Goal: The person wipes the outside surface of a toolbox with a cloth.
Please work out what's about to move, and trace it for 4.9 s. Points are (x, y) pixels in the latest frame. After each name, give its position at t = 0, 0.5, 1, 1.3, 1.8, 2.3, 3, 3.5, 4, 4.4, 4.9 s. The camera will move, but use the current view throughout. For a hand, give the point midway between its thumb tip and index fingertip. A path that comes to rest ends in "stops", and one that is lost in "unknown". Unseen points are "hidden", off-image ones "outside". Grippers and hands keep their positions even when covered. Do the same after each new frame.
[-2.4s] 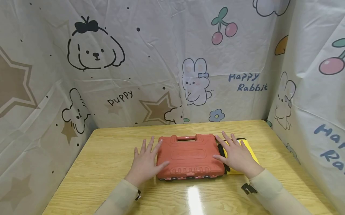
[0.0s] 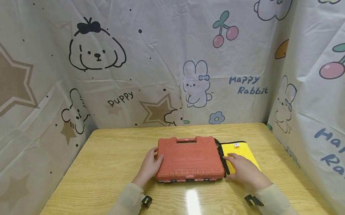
yellow cloth with black trim: (240, 158) (240, 158) (240, 157) (240, 157) (240, 157) (239, 157) (239, 156) (239, 156) (238, 153) (238, 153) (227, 140)
right hand: (219, 166) (219, 166) (221, 163) (220, 161) (221, 161) (221, 160) (221, 160) (221, 159) (226, 153) (233, 143) (225, 131)

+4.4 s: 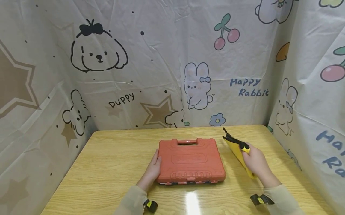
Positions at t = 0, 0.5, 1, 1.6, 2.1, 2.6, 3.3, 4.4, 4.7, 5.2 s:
yellow cloth with black trim: (239, 155) (229, 142) (210, 134) (188, 133) (174, 140) (176, 139) (175, 141) (177, 150) (178, 153) (180, 159)
right hand: (234, 145) (226, 132) (204, 128) (184, 132) (169, 138) (163, 144) (160, 145) (163, 158) (164, 162) (165, 169)

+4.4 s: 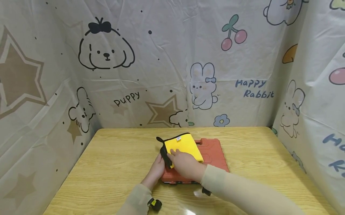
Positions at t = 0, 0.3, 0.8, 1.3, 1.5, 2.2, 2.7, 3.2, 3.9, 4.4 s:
yellow cloth with black trim: (182, 150) (183, 153) (185, 159) (186, 163) (186, 164) (186, 163) (186, 157) (186, 151) (186, 145) (186, 141)
right hand: (168, 157) (169, 161) (170, 168) (171, 172) (171, 174) (172, 172) (174, 166) (174, 158) (174, 151) (174, 144)

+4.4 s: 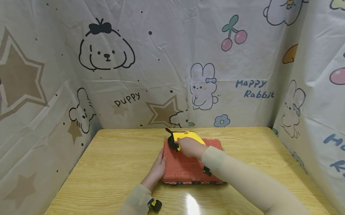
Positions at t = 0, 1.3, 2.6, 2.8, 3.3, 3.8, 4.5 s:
yellow cloth with black trim: (187, 141) (189, 142) (195, 159) (197, 162) (199, 167) (200, 171) (200, 166)
right hand: (175, 145) (176, 144) (182, 168) (183, 170) (185, 176) (186, 180) (186, 174)

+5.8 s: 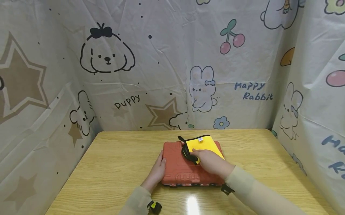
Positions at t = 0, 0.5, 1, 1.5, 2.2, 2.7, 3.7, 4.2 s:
yellow cloth with black trim: (204, 150) (206, 147) (207, 147) (206, 149) (208, 161) (209, 168) (211, 174) (212, 168)
right hand: (190, 155) (190, 150) (190, 148) (192, 153) (195, 170) (197, 177) (198, 183) (200, 176)

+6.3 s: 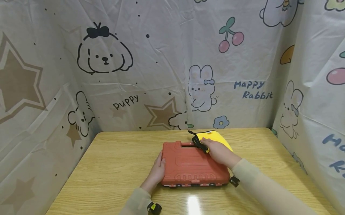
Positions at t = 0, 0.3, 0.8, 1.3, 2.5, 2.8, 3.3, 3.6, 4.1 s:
yellow cloth with black trim: (213, 142) (214, 141) (215, 141) (215, 143) (218, 158) (219, 161) (221, 166) (222, 169) (223, 172)
right hand: (199, 143) (200, 141) (201, 140) (202, 144) (208, 165) (209, 169) (210, 172) (210, 177) (210, 180)

